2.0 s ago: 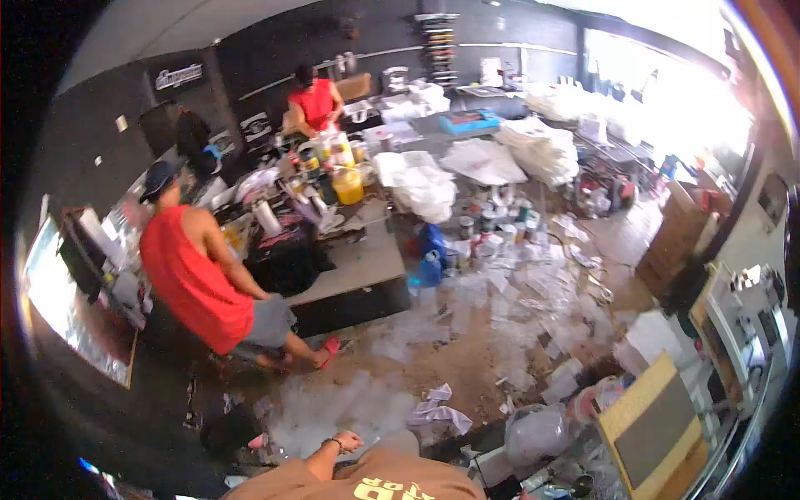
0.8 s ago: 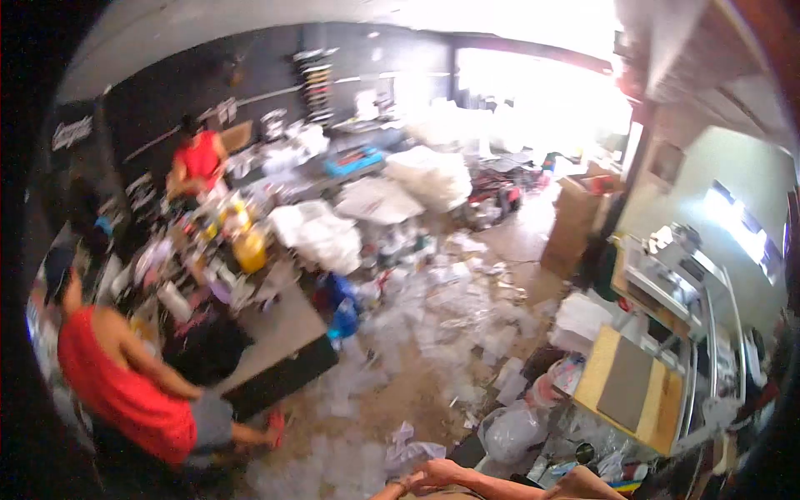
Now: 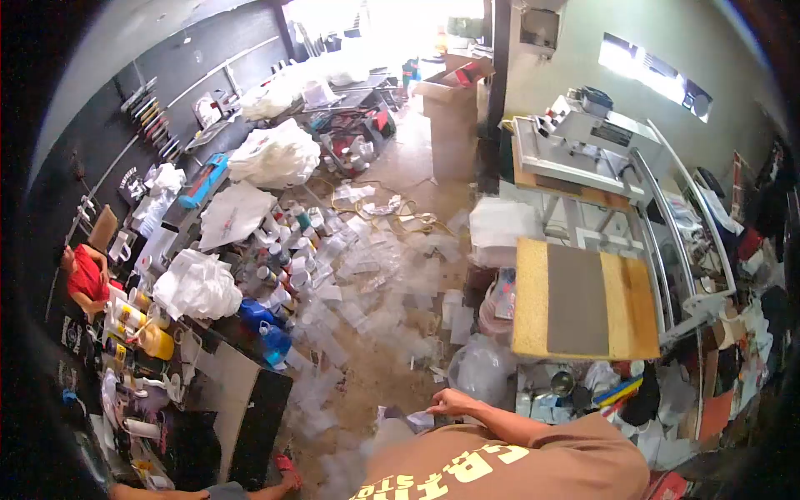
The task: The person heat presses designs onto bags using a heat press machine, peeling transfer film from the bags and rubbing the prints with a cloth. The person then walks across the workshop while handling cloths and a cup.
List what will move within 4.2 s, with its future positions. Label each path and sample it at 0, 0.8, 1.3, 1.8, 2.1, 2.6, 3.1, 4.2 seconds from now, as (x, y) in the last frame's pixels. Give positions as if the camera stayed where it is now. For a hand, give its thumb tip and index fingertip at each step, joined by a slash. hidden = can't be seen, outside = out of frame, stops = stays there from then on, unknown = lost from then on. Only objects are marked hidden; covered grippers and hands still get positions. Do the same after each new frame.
left hand: (372, 452)/(371, 453) (335, 355)/(332, 358) (383, 201)/(381, 192) (397, 158)/(399, 162) (407, 137)/(418, 136) (437, 112)/(447, 121) (501, 105)/(497, 115) (575, 107)/(572, 111)
right hand: (427, 409)/(436, 403) (403, 294)/(408, 298) (376, 221)/(373, 214) (402, 159)/(398, 162) (408, 144)/(409, 142) (434, 112)/(436, 110) (496, 100)/(504, 102) (566, 109)/(567, 113)

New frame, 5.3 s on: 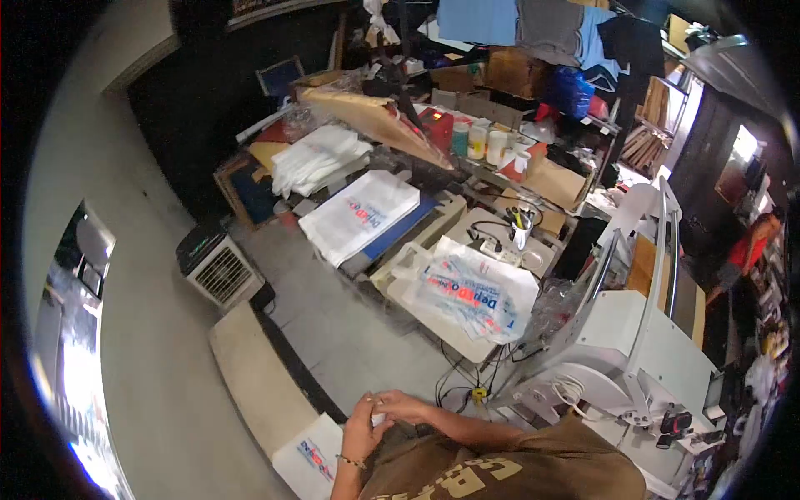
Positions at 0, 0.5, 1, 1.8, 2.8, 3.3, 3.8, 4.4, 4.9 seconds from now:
left hand: (391, 420)/(376, 396) (386, 352)/(395, 339) (395, 331)/(404, 314) (360, 285)/(383, 262) (471, 437)/(479, 435) outside outside outside/(613, 496) (642, 477)/(638, 473)
right hand: (374, 406)/(367, 403) (392, 348)/(388, 346) (402, 319)/(401, 315) (383, 272)/(389, 274) outside outside outside outside outside

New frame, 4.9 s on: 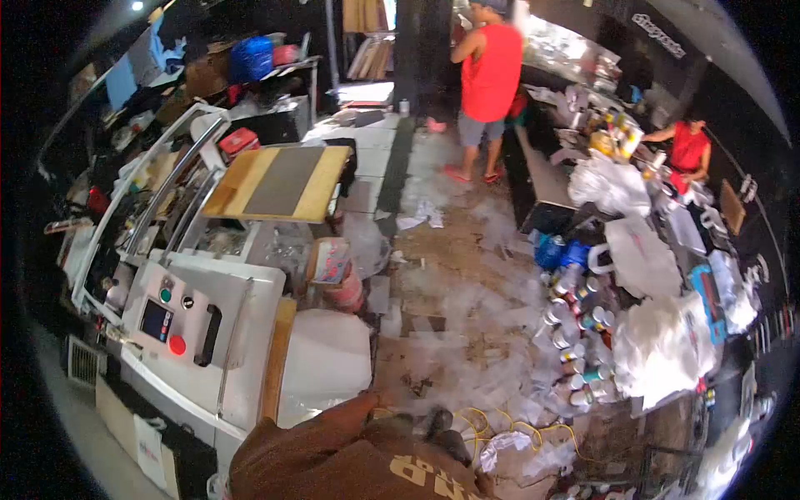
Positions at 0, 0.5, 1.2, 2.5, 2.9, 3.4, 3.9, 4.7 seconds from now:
small white plastic bag: hidden (421, 51) (421, 51) (344, 86) (313, 88) (300, 124) (290, 128) (292, 129)
left hand: (400, 394)/(396, 390) (378, 400)/(373, 402) (358, 280)/(357, 285) (360, 117)/(348, 119) (340, 133)/(342, 140) (315, 161)/(325, 170) (306, 167)/(313, 174) (302, 163)/(301, 178)
right hand: (476, 473)/(474, 470) (522, 384)/(517, 381) (436, 129)/(443, 119) (374, 125)/(372, 127) (322, 131)/(320, 137) (315, 149)/(320, 161) (305, 159)/(309, 168) (308, 172)/(309, 176)

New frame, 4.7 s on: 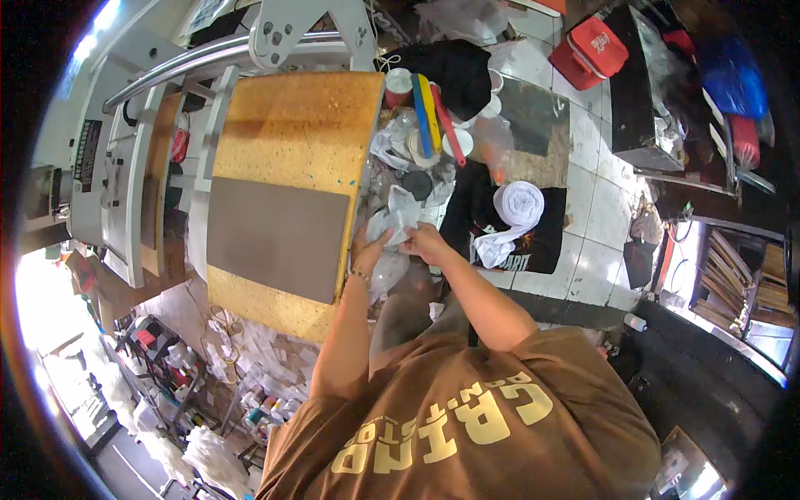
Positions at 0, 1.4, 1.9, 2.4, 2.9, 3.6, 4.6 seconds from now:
small white plastic bag: (394, 232) (448, 255) (595, 313) (650, 334) (579, 440) (442, 414) hidden
left hand: (391, 227)/(373, 221) (407, 251)/(397, 228) (503, 281)/(493, 249) (552, 296)/(554, 285) (538, 344)/(532, 337) (453, 341)/(441, 337) (393, 345)/(392, 345)
right hand: (403, 228)/(401, 226) (412, 238)/(409, 222) (510, 248)/(500, 238) (575, 273)/(560, 263) (519, 305)/(504, 290) (450, 324)/(447, 318) (421, 261)/(428, 239)

